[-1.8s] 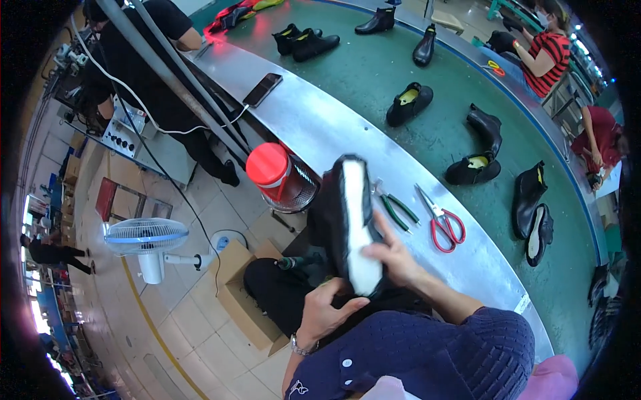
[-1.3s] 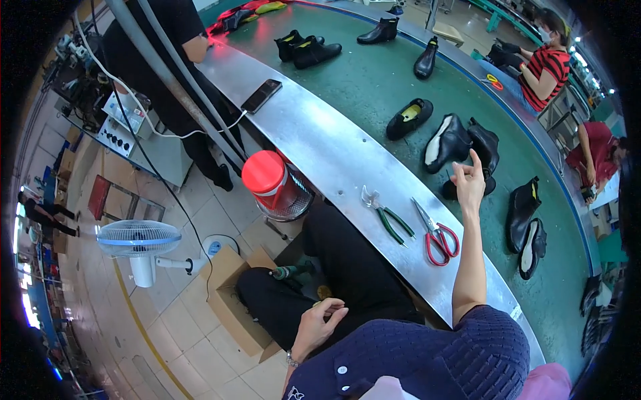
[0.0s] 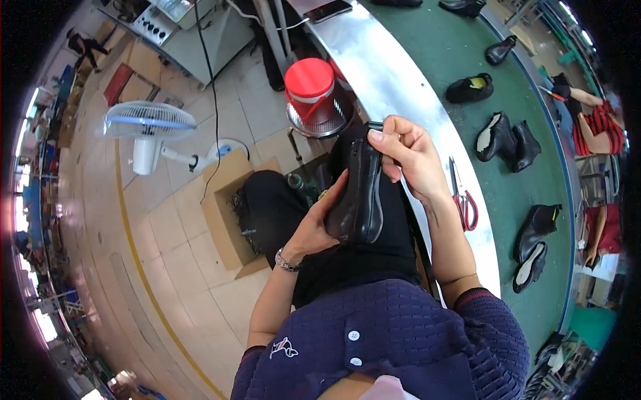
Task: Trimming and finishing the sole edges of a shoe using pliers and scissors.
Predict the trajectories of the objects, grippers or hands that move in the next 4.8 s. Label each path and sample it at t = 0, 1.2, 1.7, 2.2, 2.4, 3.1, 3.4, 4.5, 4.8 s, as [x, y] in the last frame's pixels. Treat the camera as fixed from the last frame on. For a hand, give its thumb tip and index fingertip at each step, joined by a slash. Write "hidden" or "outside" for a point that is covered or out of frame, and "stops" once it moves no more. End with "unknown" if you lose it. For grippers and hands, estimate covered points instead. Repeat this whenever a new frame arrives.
black ankle boot with white insole: [359, 190] [302, 217] [313, 218] [316, 211] [318, 208] [312, 207] [306, 204] [308, 211] [298, 207]
green-handled lasting pliers: hidden [356, 167] [285, 182] [294, 176] [288, 169] [268, 170] [253, 161] [411, 141] [411, 141]
red-handled scissors: [462, 198] [462, 198] [462, 198] [462, 198] [462, 198] [462, 198] [462, 198] [462, 198] [450, 208]
left hand: [357, 235]/[346, 173] [294, 198]/[287, 190] [278, 173]/[272, 160] [272, 173]/[271, 160] [276, 184]/[274, 163] [272, 179]/[270, 164] [268, 174]/[258, 166] [275, 188]/[278, 162] [267, 184]/[260, 161]
right hand: [373, 131]/[386, 149] [366, 183]/[362, 155] [303, 185]/[303, 160] [316, 187]/[311, 152] [317, 179]/[302, 146] [307, 173]/[273, 142] [293, 169]/[261, 139] [452, 193]/[463, 175] [449, 212]/[454, 208]

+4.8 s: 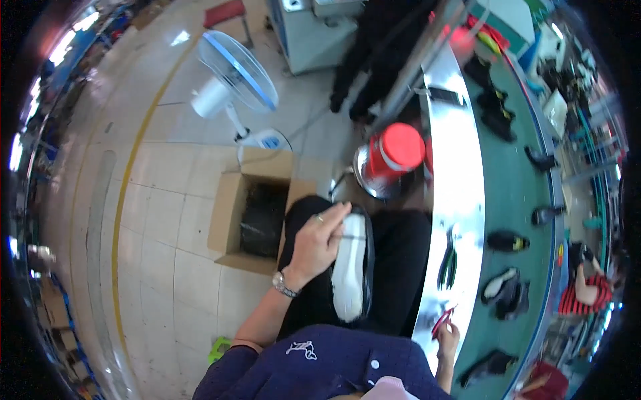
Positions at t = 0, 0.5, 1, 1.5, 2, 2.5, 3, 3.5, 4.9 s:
black ankle boot with white insole: [352, 265] [354, 266] [353, 264] [353, 264] [353, 264] [393, 255] [411, 225] [409, 225] [397, 227]
green-handled lasting pliers: [449, 258] [449, 258] [449, 258] [449, 258] [449, 258] [449, 258] [451, 245] [444, 252] [437, 227]
red-handled scissors: [443, 320] [391, 296] [389, 297] [388, 292] [462, 279] [469, 288] stops
thin black tie band: [353, 238] [358, 239] [342, 234] [306, 248] hidden hidden hidden hidden hidden
left hand: [339, 229]/[349, 208] [345, 238]/[342, 235] [334, 233]/[337, 231] [281, 246]/[291, 237] [249, 203]/[239, 189] [401, 258]/[409, 238] [418, 209]/[408, 203] [408, 239]/[409, 193] [398, 243]/[409, 217]
right hand: [440, 322]/[443, 320] [395, 314]/[368, 319] [373, 300]/[365, 319] [376, 298]/[356, 317] [457, 279]/[431, 295] [456, 289]/[470, 284] [439, 255]/[452, 246] [437, 261]/[439, 230] [433, 239]/[440, 210]

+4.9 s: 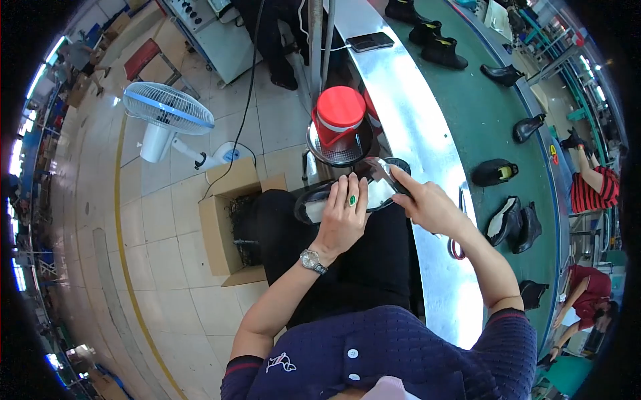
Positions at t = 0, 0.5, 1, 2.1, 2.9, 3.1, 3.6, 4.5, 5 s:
black ankle boot with white insole: [353, 194] [354, 192] [350, 192] [351, 188] [351, 182] [346, 182] [348, 178] [344, 212] [303, 241]
green-handled lasting pliers: [391, 179] [410, 158] [398, 173] [366, 175] [340, 172] [336, 172] [320, 173] [368, 187] [303, 252]
left hand: [364, 209]/[362, 178] [362, 208]/[359, 176] [361, 207]/[358, 175] [360, 201]/[362, 185] [340, 205]/[338, 185] [341, 207]/[335, 185] [328, 216]/[307, 180] [331, 228]/[294, 192] [289, 246]/[289, 240]
right hand: [396, 192]/[391, 158] [401, 179]/[401, 147] [398, 189]/[397, 156] [381, 199]/[378, 160] [373, 205]/[350, 166] [366, 203]/[347, 163] [356, 209]/[330, 168] [390, 207]/[364, 163] [356, 258]/[323, 225]

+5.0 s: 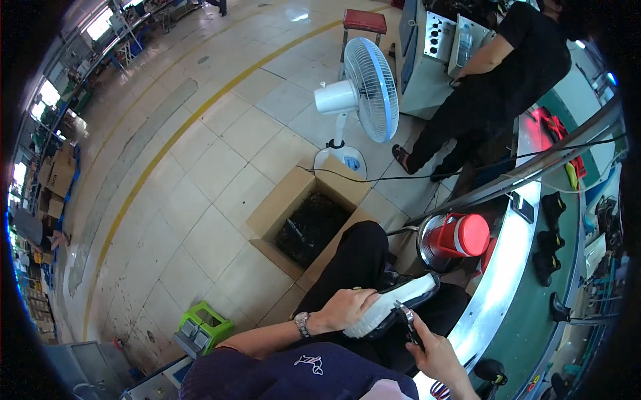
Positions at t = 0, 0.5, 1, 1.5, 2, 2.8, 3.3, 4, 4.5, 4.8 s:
green-handled lasting pliers: [410, 325] [392, 315] [395, 328] [420, 280] [430, 276] [407, 295] [389, 309] [404, 335] [372, 320] [357, 337]
left hand: [377, 298]/[375, 292] [371, 313]/[372, 308] [395, 296]/[399, 289] [399, 304]/[398, 285] [399, 303]/[400, 284] [393, 314]/[394, 287] [379, 327]/[387, 290] [377, 310]/[386, 294] [369, 329]/[374, 307] [367, 341]/[382, 320]
right hand: [410, 348]/[416, 311] [412, 345]/[402, 307] [408, 347]/[402, 316] [428, 306]/[424, 272] [427, 302]/[438, 267] [412, 319]/[416, 284] [398, 331]/[401, 295] [411, 345]/[386, 325] [401, 342]/[383, 310] [389, 354]/[365, 328]

